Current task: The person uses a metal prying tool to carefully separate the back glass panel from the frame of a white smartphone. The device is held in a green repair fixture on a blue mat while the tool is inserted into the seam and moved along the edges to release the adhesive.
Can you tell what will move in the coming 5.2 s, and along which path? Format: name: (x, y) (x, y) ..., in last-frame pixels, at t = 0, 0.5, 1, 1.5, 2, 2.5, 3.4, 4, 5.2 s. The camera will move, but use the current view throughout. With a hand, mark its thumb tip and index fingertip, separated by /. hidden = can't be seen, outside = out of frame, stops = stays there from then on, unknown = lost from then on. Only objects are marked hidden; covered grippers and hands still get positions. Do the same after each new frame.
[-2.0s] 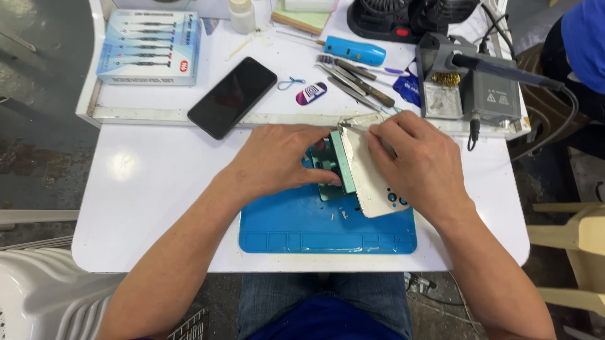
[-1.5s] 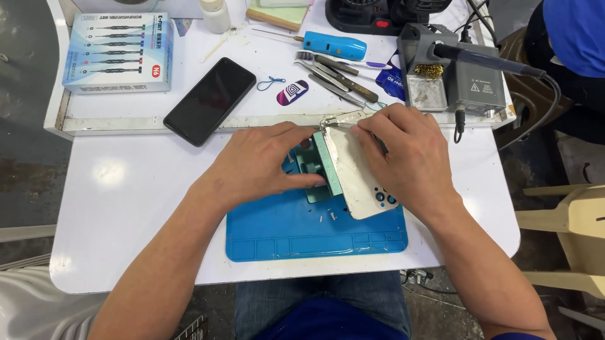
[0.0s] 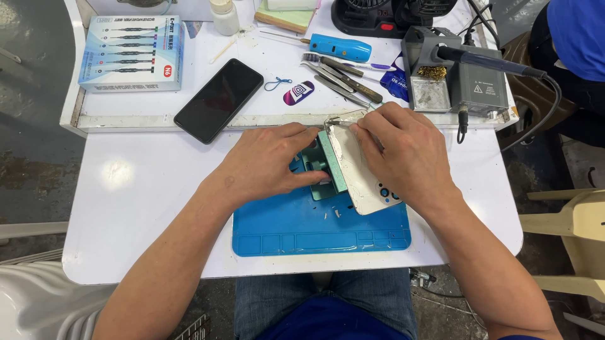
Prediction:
silver metal prying tool: (357, 125) (357, 125) (358, 124) (363, 124) (357, 138) (366, 126) (356, 127) (358, 122) (358, 119)
left hand: (329, 178)/(320, 132) (329, 178)/(320, 131) (329, 179)/(318, 120) (332, 181)/(329, 120) (313, 145)/(320, 136) (325, 177)/(313, 144) (332, 180)/(319, 131) stops
right hand: (360, 127)/(361, 131) (362, 126)/(363, 126) (362, 126)/(361, 124) (361, 126)/(361, 122) (352, 139)/(349, 134) (360, 126)/(360, 122) (360, 129)/(362, 128) (362, 124)/(361, 123) (364, 121)/(363, 122)

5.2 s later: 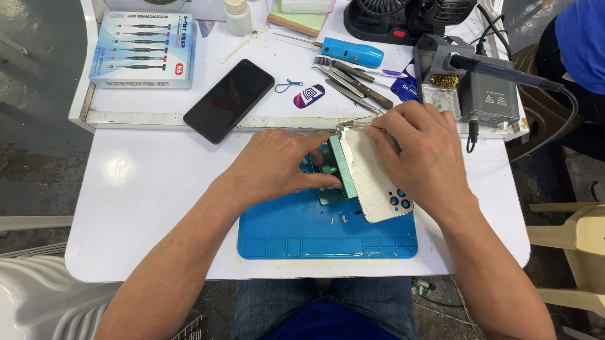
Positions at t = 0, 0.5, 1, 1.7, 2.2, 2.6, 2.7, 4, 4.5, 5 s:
silver metal prying tool: (369, 125) (369, 128) (366, 129) (412, 131) (402, 133) (407, 116) (399, 115) (394, 117) stops
left hand: (341, 185)/(330, 134) (341, 184)/(329, 136) (341, 185)/(329, 137) (330, 170)/(331, 125) (325, 165)/(329, 125) stops
right hand: (375, 127)/(374, 128) (370, 129)/(372, 129) (368, 132)/(370, 131) (399, 129)/(397, 124) (394, 135)/(391, 125) (396, 116)/(396, 111) (397, 104)/(391, 109) (394, 108)/(385, 112) stops

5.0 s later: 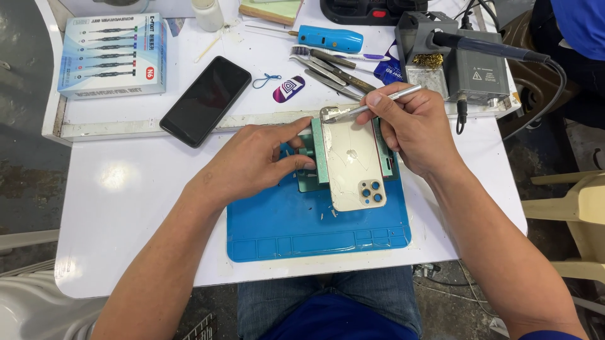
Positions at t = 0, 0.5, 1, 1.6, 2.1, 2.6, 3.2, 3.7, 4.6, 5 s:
silver metal prying tool: (373, 104) (373, 108) (374, 113) (374, 121) (416, 74) (403, 93) (383, 136) (375, 135) stops
green repair fixture: (320, 156) (320, 156) (320, 156) (320, 156) (320, 156) (323, 163) (325, 167) stops
left hand: (308, 159)/(311, 118) (309, 158)/(311, 118) (308, 157)/(311, 117) (307, 158)/(310, 118) (308, 161)/(310, 118) (311, 176)/(307, 135) (327, 189)/(310, 137) stops
right hand: (371, 94)/(363, 101) (368, 99)/(362, 105) (367, 106)/(362, 111) (366, 116)/(361, 123) (415, 73)/(410, 56) (410, 95)/(395, 87) (380, 137)/(367, 124) (375, 137)/(365, 131) (377, 134)/(365, 128) (376, 133)/(362, 122)

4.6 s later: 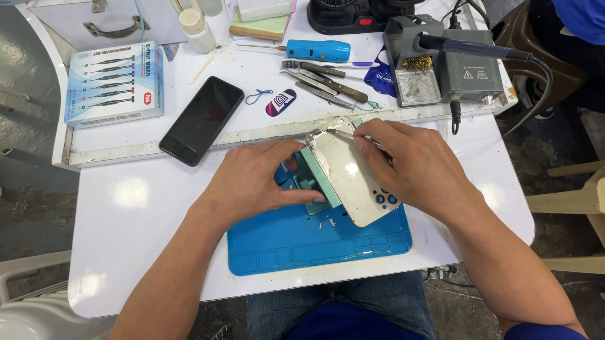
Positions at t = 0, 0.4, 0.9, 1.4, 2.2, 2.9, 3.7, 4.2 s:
silver metal prying tool: (367, 141) (367, 140) (367, 134) (354, 134) (354, 134) (357, 133) (366, 133) (369, 130)
left hand: (325, 201)/(305, 150) (325, 200)/(306, 150) (324, 199)/(304, 119) (327, 196)/(309, 121) (311, 138)/(317, 127) (315, 121)/(310, 119) (328, 197)/(302, 140) (326, 201)/(303, 148)
right hand: (367, 143)/(356, 137) (366, 141)/(352, 132) (366, 137)/(355, 135) (362, 130)/(354, 134) (367, 133)/(358, 139) (373, 133)/(362, 139) (365, 132)/(355, 132) (359, 130)/(355, 125)

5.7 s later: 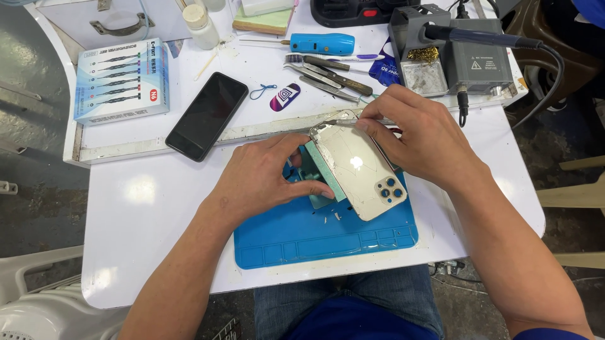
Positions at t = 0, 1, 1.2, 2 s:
left hand: (332, 195)/(308, 141) (333, 206)/(311, 125) (333, 201)/(312, 131) (331, 202)/(314, 137)
right hand: (365, 123)/(361, 120) (378, 133)/(378, 134) (374, 135)/(371, 131) (372, 136)/(370, 135)

